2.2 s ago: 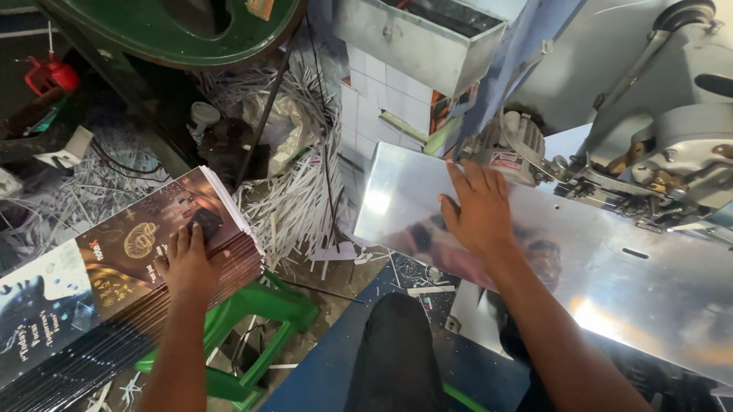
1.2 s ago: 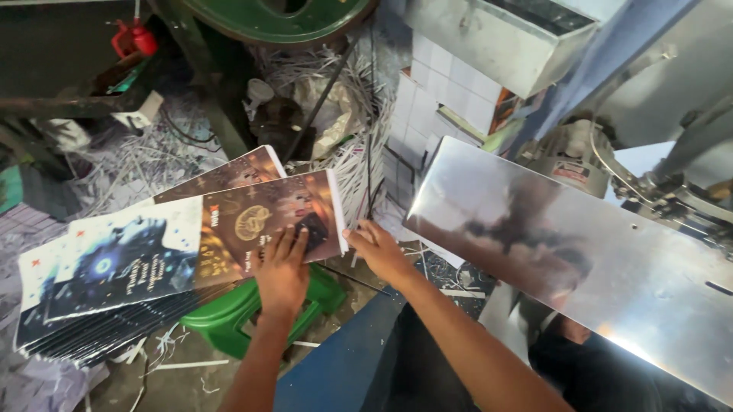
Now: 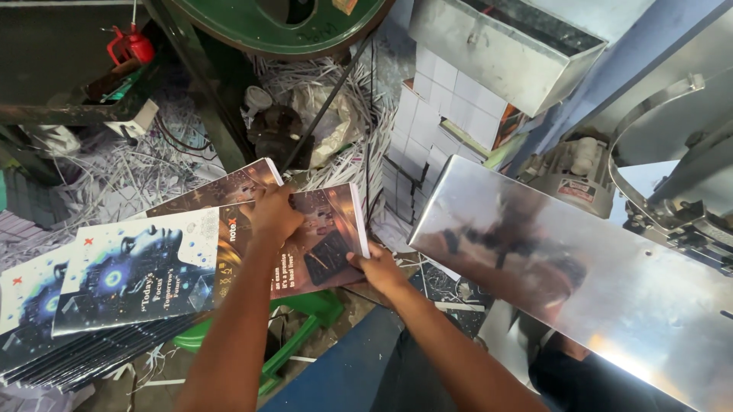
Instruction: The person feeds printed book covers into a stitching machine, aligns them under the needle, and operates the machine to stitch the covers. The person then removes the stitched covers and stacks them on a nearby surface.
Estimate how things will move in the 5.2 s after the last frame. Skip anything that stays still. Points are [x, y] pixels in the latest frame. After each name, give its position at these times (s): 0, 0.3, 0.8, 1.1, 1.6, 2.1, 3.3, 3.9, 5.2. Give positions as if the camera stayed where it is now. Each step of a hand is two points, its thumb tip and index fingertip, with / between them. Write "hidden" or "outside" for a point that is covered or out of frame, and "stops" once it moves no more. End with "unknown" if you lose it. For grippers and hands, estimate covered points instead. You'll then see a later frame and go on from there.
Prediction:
blue and brown printed book cover with pages: [218, 257] [218, 258] [221, 258] [219, 258] [218, 260] [225, 258] [261, 255] [264, 248] [278, 254]
left hand: [294, 217]/[294, 192] [292, 218]/[292, 192] [290, 214]/[288, 192] [291, 213]/[288, 193] [299, 212]/[299, 192] [305, 211]/[310, 198] [180, 223]/[130, 211] [217, 210]/[234, 179] [136, 280]/[125, 291]
right hand: [350, 257]/[350, 243] [351, 257]/[349, 247] [352, 257]/[351, 248] [353, 258]/[352, 248] [349, 264]/[373, 226] [357, 279]/[353, 281] [403, 289]/[398, 298] [410, 280]/[404, 283] [420, 272]/[415, 274]

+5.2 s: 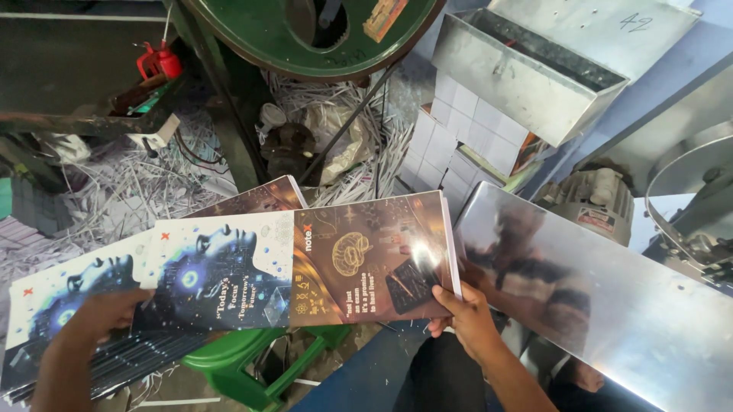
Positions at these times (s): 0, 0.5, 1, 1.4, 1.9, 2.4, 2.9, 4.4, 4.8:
blue and brown printed book cover with pages: [293, 268] [290, 235] [285, 220] [277, 204] [276, 158] [385, 178] [432, 209] [538, 269] [564, 289]
left hand: [148, 293]/[135, 304] [85, 270]/[78, 237] [98, 186]/[81, 166] [70, 122]/[55, 106] [69, 59]/[72, 70] [241, 77]/[237, 56] [321, 108]/[320, 91] [429, 157]/[438, 140] [446, 171]/[454, 159]
right hand: [438, 289]/[432, 291] [452, 258]/[443, 260] [470, 242]/[459, 240] [481, 242]/[469, 244] [510, 248]/[494, 239] [583, 246]/[568, 231] [625, 268]/[613, 282] outside outside

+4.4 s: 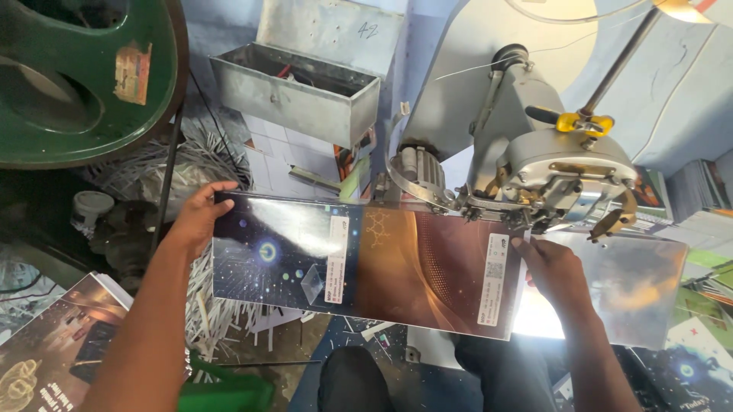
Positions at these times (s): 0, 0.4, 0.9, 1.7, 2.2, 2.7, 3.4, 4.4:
blue and brown printed book cover with pages: [359, 260] [382, 266] [391, 270] [394, 276] [428, 275] [462, 279] [484, 284] [520, 288]
left hand: [233, 204]/[237, 186] [252, 211]/[257, 196] [261, 211]/[266, 197] [264, 220]/[267, 203] [299, 223]/[294, 206] [329, 226]/[325, 207] [350, 231]/[344, 210] [383, 239]/[374, 225]
right hand: [519, 242]/[522, 256] [544, 245]/[550, 266] [549, 257]/[552, 232] [557, 261]/[558, 234] [593, 259]/[597, 234] [624, 260]/[625, 234] [652, 264]/[652, 241] [560, 252]/[564, 244]

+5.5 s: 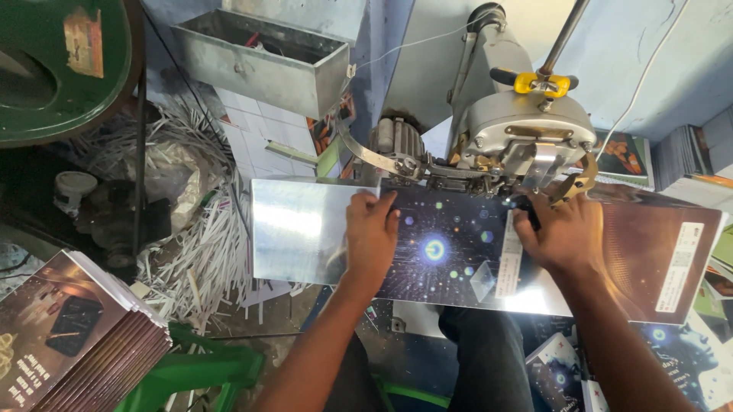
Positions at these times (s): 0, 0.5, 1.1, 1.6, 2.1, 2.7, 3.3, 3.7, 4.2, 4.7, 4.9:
blue and brown printed book cover with pages: [544, 252] [577, 254] [596, 258] [616, 261] [637, 262] [641, 263] [640, 265] [655, 273] outside outside outside
left hand: [396, 214]/[394, 195] [422, 221]/[424, 199] [434, 224]/[435, 201] [460, 231]/[463, 203] [469, 245]/[473, 213] [472, 247]/[478, 215] [472, 249]/[480, 217] [481, 257]/[478, 215] [482, 264]/[480, 220] stops
right hand: [521, 220]/[528, 194] [523, 221]/[531, 194] [535, 221]/[544, 196] [503, 227]/[521, 201] [520, 227]/[534, 197] [526, 229]/[543, 199] [633, 259]/[608, 197] [669, 259]/[650, 213] outside outside outside

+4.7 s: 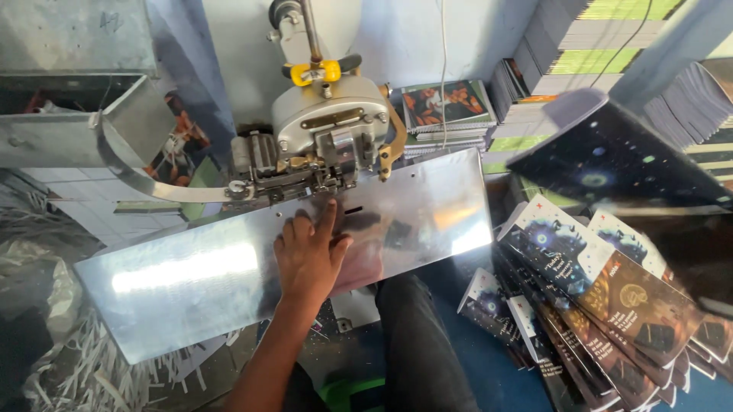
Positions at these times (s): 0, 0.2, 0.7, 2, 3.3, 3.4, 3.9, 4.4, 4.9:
blue and brown printed book cover with pages: [681, 200] [698, 135] [590, 276] hidden hidden hidden hidden hidden hidden
left hand: [349, 242]/[332, 204] [349, 243]/[331, 205] [347, 242]/[330, 206] [321, 259]/[315, 219] [147, 318]/[122, 290] [128, 332]/[104, 305] outside outside outside
right hand: [658, 255]/[661, 233] [664, 267]/[666, 240] [604, 293]/[590, 265] [459, 199]/[463, 164] [185, 258]/[171, 217] [184, 258]/[171, 217] [181, 256]/[170, 215] [183, 257]/[174, 215] [186, 249]/[175, 207]

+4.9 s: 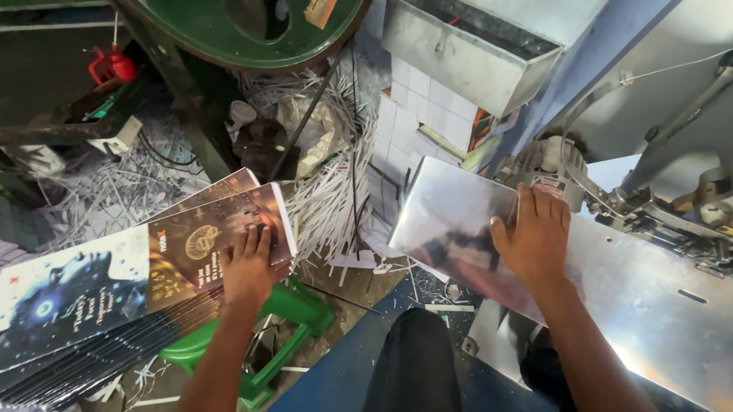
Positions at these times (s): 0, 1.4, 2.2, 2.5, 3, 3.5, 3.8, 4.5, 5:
blue and brown printed book cover with pages: [149, 269] [183, 279] [176, 269] [187, 267] [233, 271] [236, 277] [240, 280] [251, 276] [239, 226]
left hand: [270, 266]/[265, 229] [271, 240]/[262, 209] [266, 231]/[262, 212] [281, 234]/[275, 209] [224, 230]/[231, 211] [177, 242]/[163, 220] [144, 246]/[143, 227] [135, 274]/[127, 301] [29, 262]/[46, 253]
right hand: [495, 219]/[521, 184] [327, 273]/[325, 268] [320, 280]/[318, 269] [330, 288]/[327, 292] [376, 309]/[368, 317] [381, 312]/[375, 315] [386, 311]/[381, 318] [394, 306]/[387, 310] [401, 256]/[394, 264]

